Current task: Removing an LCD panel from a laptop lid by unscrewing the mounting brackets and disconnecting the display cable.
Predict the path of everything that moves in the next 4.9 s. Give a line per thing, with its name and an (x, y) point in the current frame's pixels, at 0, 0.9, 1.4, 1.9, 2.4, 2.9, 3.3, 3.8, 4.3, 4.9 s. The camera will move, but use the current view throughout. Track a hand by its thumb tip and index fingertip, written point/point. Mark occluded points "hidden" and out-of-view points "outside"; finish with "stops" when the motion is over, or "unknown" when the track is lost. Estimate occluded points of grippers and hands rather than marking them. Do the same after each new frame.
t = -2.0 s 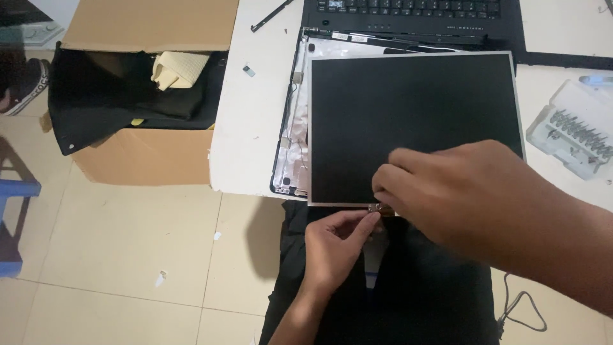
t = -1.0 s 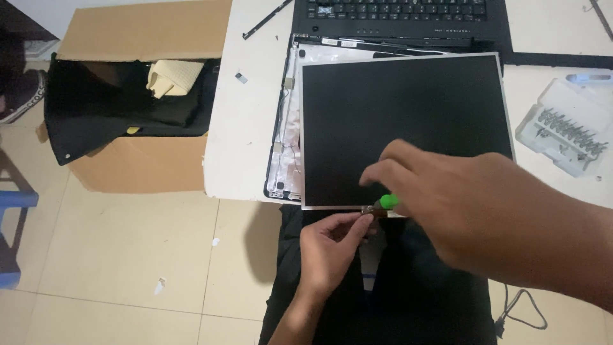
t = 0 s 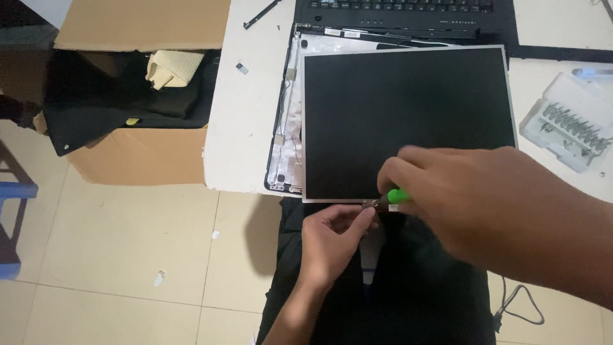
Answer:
green-handled screwdriver: (397, 196) (383, 192) (386, 200) (389, 207) (393, 203) (397, 198) (387, 201) (389, 193) (400, 183) (396, 187)
left hand: (371, 212)/(371, 210) (370, 212)/(371, 211) (371, 209)/(376, 215) (371, 206)/(385, 224) (373, 209)/(391, 218) (375, 213)/(374, 204) (364, 211)/(367, 204) stops
right hand: (407, 216)/(390, 197) (378, 202)/(387, 194) (403, 225)/(389, 207) (420, 233)/(391, 214) (411, 237)/(380, 220) (404, 220)/(384, 207) (424, 223)/(371, 214) (418, 214)/(375, 202) (407, 201)/(389, 194) (399, 204)/(392, 192)

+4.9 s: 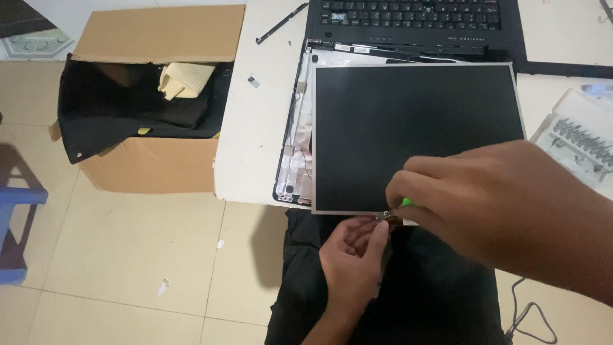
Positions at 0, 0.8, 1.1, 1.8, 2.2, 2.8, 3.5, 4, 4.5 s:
green-handled screwdriver: (407, 202) (402, 201) (418, 207) (392, 206) (422, 204) (416, 207) (410, 211) (403, 210) (417, 204)
right hand: (410, 220)/(403, 207) (405, 222)/(388, 208) (401, 227)/(397, 218) (424, 210)/(393, 222) (414, 230)/(407, 214) (407, 217)/(452, 225) (453, 218)/(435, 210) (436, 220)/(425, 207) (439, 227)/(433, 195)

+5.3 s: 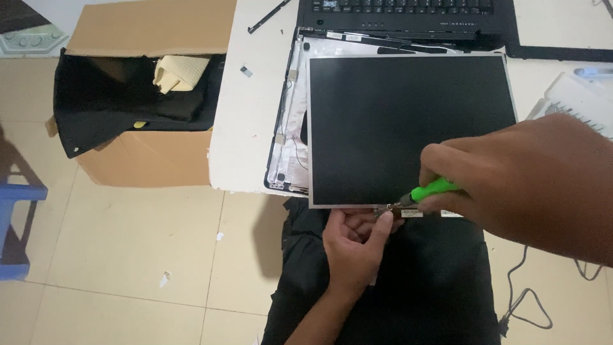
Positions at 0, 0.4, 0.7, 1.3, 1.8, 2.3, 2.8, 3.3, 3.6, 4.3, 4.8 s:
green-handled screwdriver: (431, 189) (425, 190) (409, 196) (403, 197) (398, 197) (392, 197) (393, 196) (394, 195) (395, 194) (389, 199) (398, 200)
right hand: (438, 204)/(441, 186) (434, 207)/(437, 190) (430, 208)/(425, 194) (428, 196)/(414, 194) (416, 202)/(410, 205) (425, 200)/(389, 195) (418, 217)/(384, 204) (413, 201)/(383, 199) (401, 206)/(376, 169) (427, 207)/(375, 181) (436, 205)/(375, 189)

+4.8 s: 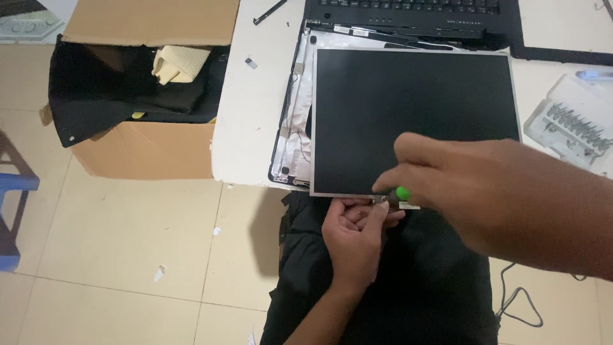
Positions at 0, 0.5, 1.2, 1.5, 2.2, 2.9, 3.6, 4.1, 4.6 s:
right hand: (441, 199)/(381, 182) (441, 226)/(375, 216) (427, 220)/(399, 192) (443, 202)/(389, 212) (446, 202)/(391, 194) (418, 219)/(411, 189) (440, 200)/(382, 161) (412, 205)/(387, 171) (412, 206)/(391, 191)

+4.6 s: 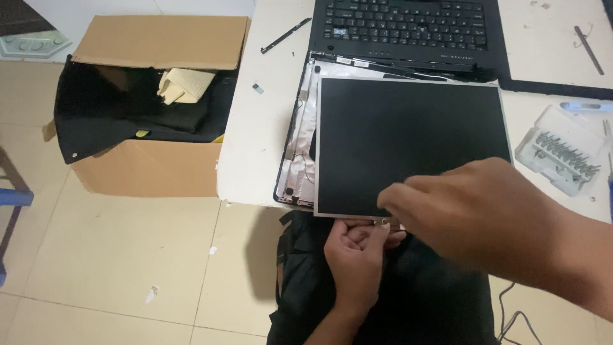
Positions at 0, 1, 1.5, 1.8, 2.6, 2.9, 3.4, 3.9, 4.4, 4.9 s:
green-handled screwdriver: (407, 213) (416, 212) (414, 206) (414, 205) (417, 205) (413, 206) (407, 208) (401, 209) (405, 202) (403, 149)
LCD panel: (412, 149) (411, 147) (411, 149) (411, 150) (411, 149) (412, 148) (414, 150) (414, 148) (415, 148) (414, 133)
left hand: (387, 224)/(376, 215) (386, 223)/(375, 216) (375, 223)/(376, 216) (376, 223)/(376, 219) (385, 225)/(375, 218) (384, 224)/(376, 217) (385, 225)/(375, 216) (385, 222)/(375, 214) (384, 215)/(373, 207) (383, 193)/(373, 186)
right hand: (413, 227)/(393, 212) (422, 242)/(435, 211) (438, 182)/(445, 184) (417, 188)/(471, 207) (420, 223)/(400, 198) (434, 219)/(400, 215) (420, 223)/(399, 206) (409, 222)/(399, 200) (425, 217)/(404, 194) (401, 174)/(379, 139)

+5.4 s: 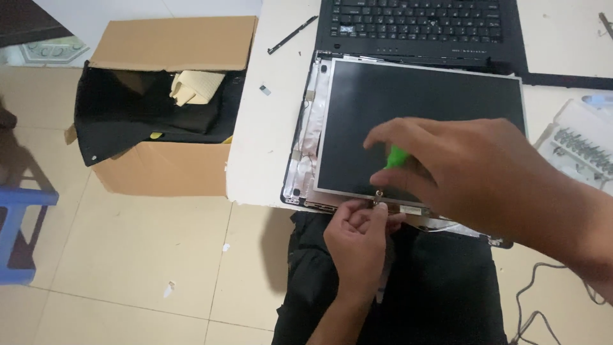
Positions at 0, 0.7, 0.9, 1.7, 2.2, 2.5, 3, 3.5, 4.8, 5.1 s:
green-handled screwdriver: (396, 158) (408, 167) (414, 166) (500, 184) (487, 186) (484, 185) (511, 176) (494, 208) (408, 219) (411, 220)
left hand: (384, 203)/(379, 201) (381, 203)/(376, 199) (381, 203)/(377, 200) (380, 207)/(375, 202) (381, 206)/(375, 203) (386, 208)/(376, 205) (383, 207)/(368, 202) (384, 206)/(375, 203) (376, 215)/(363, 202) (375, 213)/(366, 204)
right hand: (381, 185)/(373, 145) (406, 185)/(384, 158) (413, 185)/(395, 158) (493, 191)/(527, 149) (477, 195)/(509, 154) (476, 196)/(503, 155) (503, 180)/(539, 140) (458, 212)/(457, 188) (411, 225)/(392, 204) (410, 219)/(398, 203)

